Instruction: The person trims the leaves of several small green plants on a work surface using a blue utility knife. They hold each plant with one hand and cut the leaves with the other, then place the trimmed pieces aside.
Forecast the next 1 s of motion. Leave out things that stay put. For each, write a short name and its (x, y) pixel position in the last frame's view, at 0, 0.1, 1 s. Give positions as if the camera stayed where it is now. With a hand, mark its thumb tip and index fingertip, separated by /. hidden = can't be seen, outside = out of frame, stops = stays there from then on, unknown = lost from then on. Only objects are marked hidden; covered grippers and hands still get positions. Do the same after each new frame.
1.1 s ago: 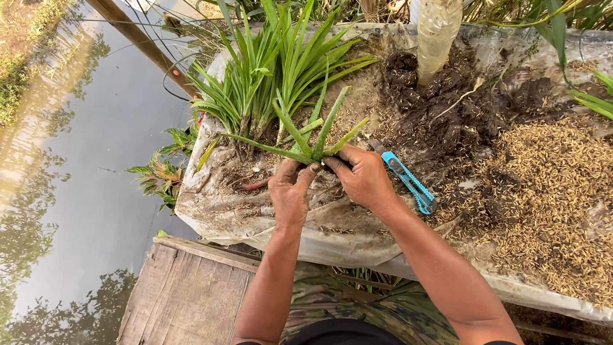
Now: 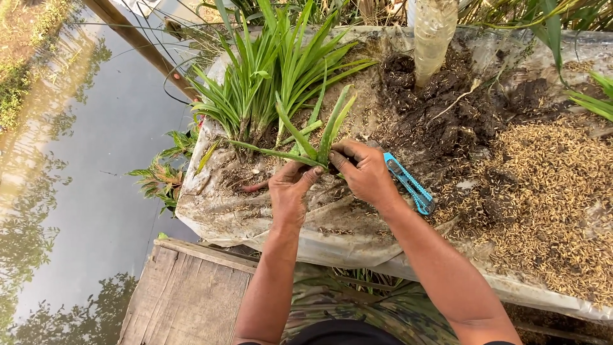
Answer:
right hand: (330, 155)/(326, 156) (331, 154)/(326, 153) (323, 167)/(320, 156)

